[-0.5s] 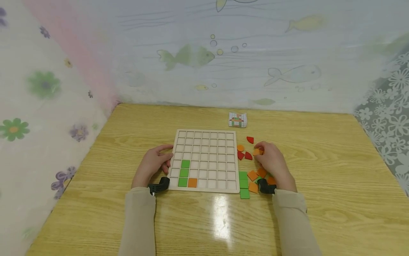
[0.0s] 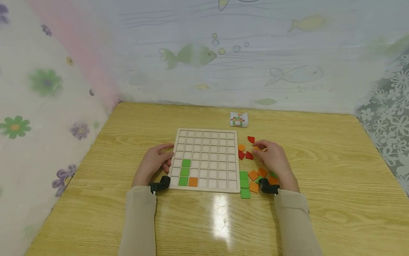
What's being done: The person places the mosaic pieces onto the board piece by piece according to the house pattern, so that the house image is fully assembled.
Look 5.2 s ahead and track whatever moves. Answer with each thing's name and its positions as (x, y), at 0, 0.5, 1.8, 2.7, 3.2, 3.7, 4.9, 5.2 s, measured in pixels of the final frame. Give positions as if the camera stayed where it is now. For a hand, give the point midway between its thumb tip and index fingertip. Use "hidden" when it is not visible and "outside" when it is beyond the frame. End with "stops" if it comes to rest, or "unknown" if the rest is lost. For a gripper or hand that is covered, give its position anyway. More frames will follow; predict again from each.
orange square tile: (256, 148) hidden (229, 162) (214, 171) (209, 175) (203, 178) (203, 183) (203, 183)
right hand: (250, 148) (244, 150) (226, 160) (210, 169) (205, 172) (201, 174) (201, 178) (201, 177)

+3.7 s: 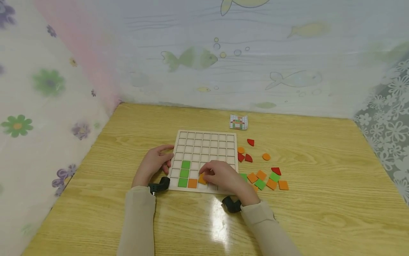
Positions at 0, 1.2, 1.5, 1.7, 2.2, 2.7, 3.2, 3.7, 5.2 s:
right hand: (200, 175) (201, 179) (201, 178) (200, 178) (199, 178) (206, 170) (220, 163) (234, 160) (243, 196)

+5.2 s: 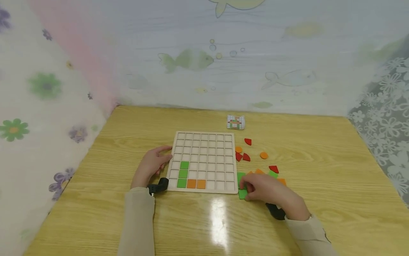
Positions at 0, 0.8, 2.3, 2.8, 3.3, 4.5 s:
green square tile: (243, 194) (243, 194) (244, 192) (243, 187) (238, 176) (217, 180)
right hand: (242, 195) (242, 196) (241, 194) (239, 189) (233, 177) (214, 178)

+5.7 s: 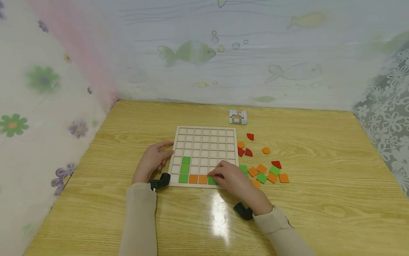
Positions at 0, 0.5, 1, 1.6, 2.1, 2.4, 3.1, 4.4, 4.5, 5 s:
green square tile: (243, 169) (243, 169) hidden hidden (243, 169) (242, 169) (243, 169) (243, 164) (242, 161) (231, 163)
right hand: (208, 178) (208, 177) (219, 173) (233, 168) (240, 168) (240, 168) (240, 168) (238, 165) (238, 163) (227, 164)

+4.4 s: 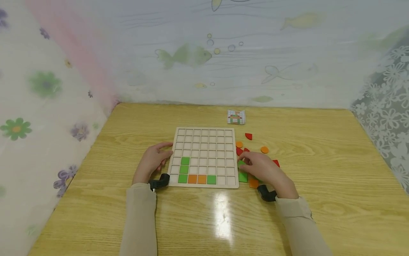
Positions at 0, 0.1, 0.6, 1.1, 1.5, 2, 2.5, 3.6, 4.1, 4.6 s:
green square tile: (241, 164) (240, 161) (229, 163) (225, 167) (223, 167) (219, 162) (214, 164) (211, 170) stops
right hand: (236, 164) (236, 162) (225, 163) (222, 166) (220, 166) (216, 160) (212, 163) (209, 168) (209, 167) (214, 162)

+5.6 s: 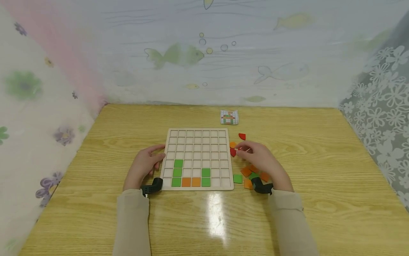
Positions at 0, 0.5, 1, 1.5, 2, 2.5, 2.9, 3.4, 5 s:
green square tile: (238, 178) (238, 178) (238, 178) (238, 178) (237, 178) (236, 174) (237, 173) (236, 171) (237, 161)
right hand: (234, 151) (243, 152) (239, 157) (234, 169) (234, 176) (233, 174) (235, 171) (234, 171) (233, 162)

